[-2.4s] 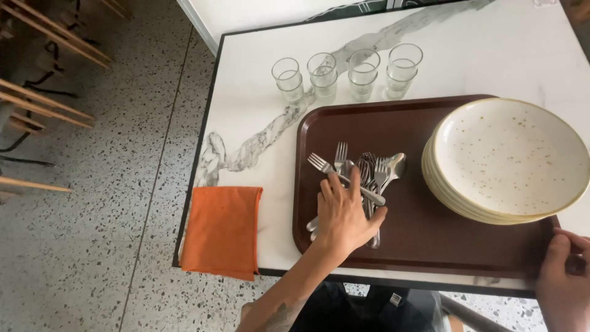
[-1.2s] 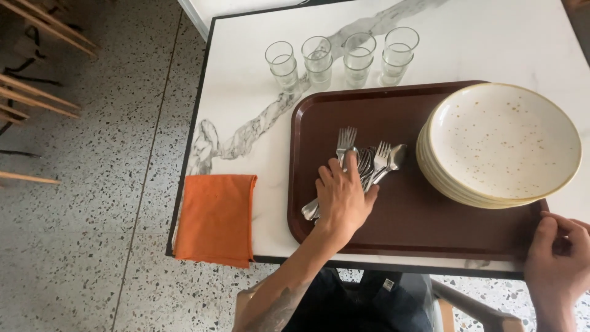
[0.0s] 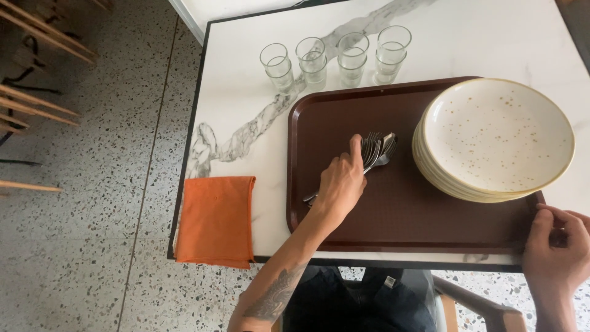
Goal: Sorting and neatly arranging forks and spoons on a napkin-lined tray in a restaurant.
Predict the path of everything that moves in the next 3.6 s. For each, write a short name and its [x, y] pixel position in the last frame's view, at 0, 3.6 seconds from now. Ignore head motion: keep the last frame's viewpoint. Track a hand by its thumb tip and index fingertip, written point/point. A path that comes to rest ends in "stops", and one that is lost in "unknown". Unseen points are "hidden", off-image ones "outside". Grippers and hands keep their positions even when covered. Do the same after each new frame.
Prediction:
bunch of steel forks and spoons: [358, 166] [252, 166]
left hand: [354, 174]/[357, 141] [297, 200]/[286, 188]
right hand: [548, 212]/[540, 209] [527, 205]/[542, 198]

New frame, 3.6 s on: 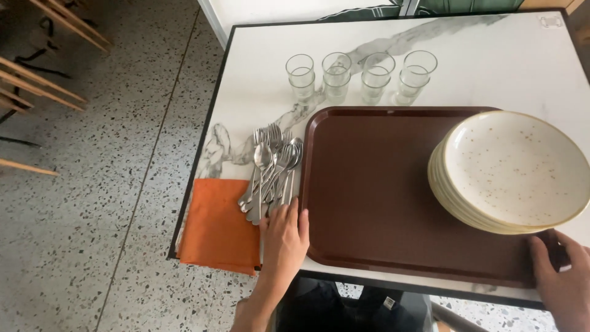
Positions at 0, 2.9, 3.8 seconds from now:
orange cloth napkin: [221, 224] [357, 271] [379, 274]
brown serving tray: [426, 193] [448, 189] [448, 189]
left hand: [308, 212]/[297, 199] [327, 262]/[328, 247] [365, 292]/[370, 276]

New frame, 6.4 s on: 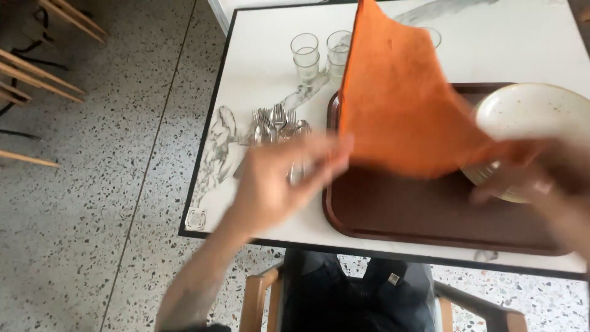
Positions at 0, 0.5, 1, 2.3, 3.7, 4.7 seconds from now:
orange cloth napkin: [406, 106] [373, 178] [375, 185] [372, 162] [377, 162] [378, 159]
left hand: [339, 165]/[350, 144] [335, 261]/[341, 243] [339, 112]/[335, 105] [362, 117]/[366, 93] [424, 234]/[428, 235] [325, 186]/[313, 168]
right hand: [503, 149]/[485, 155] [424, 279]/[414, 270] [401, 116]/[410, 100] [406, 94]/[412, 79] [413, 96]/[413, 99] [413, 91]/[418, 89]

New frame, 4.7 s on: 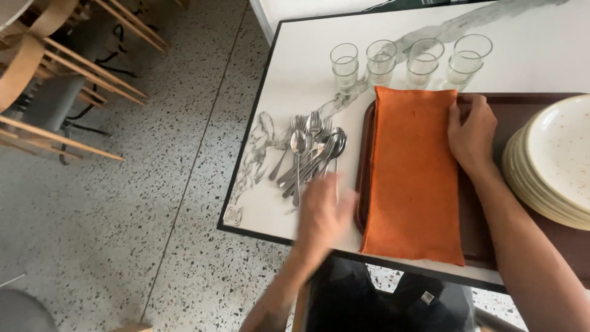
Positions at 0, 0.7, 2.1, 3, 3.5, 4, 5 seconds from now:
steel fork and spoon pair: hidden hidden [302, 157] [407, 212] [421, 232] [419, 228] [414, 232]
left hand: [354, 195]/[344, 177] [298, 170]/[289, 166] [311, 167]/[310, 162] [389, 216]/[395, 208] [410, 231]/[414, 226] [418, 229]/[417, 225] [416, 234]/[406, 225]
right hand: [456, 103]/[462, 100] [417, 257]/[410, 245] [411, 287]/[410, 281] [417, 284]/[415, 273] [424, 280]/[430, 287] [421, 286]/[427, 286] [421, 284]/[424, 280]

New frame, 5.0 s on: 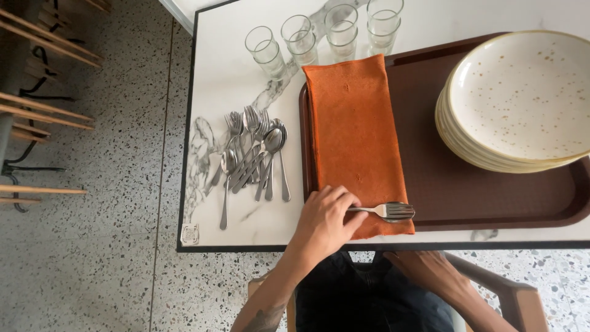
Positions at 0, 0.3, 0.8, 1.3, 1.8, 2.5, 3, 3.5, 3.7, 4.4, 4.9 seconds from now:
steel fork and spoon pair: hidden hidden hidden hidden [289, 162] [356, 186] [365, 191] stops
left hand: [367, 215]/[357, 207] [365, 217]/[352, 210] [270, 172]/[259, 161] [271, 169]/[268, 161] [294, 167]/[286, 169] [349, 194]/[344, 190] [363, 195]/[358, 193] [359, 197]/[358, 197] [362, 198]/[360, 196] [355, 201]/[354, 192] [352, 217]/[347, 211]
right hand: [390, 255]/[393, 250] [389, 255]/[387, 240] [386, 256]/[383, 236] [386, 256]/[385, 236] [390, 255]/[390, 242] [391, 256]/[395, 247] [391, 254]/[397, 247] [393, 255]/[398, 247] [393, 252]/[398, 246] [389, 253]/[393, 246] [389, 253]/[389, 243]

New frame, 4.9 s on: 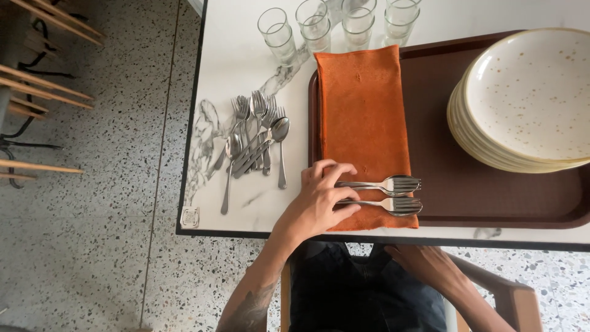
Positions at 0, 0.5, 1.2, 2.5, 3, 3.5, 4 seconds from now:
left hand: [359, 208]/[354, 201] [353, 208]/[344, 195] [338, 190]/[330, 186] [342, 193]/[349, 184] [343, 194]/[349, 183] [352, 206]/[349, 199] [356, 201]/[345, 201]

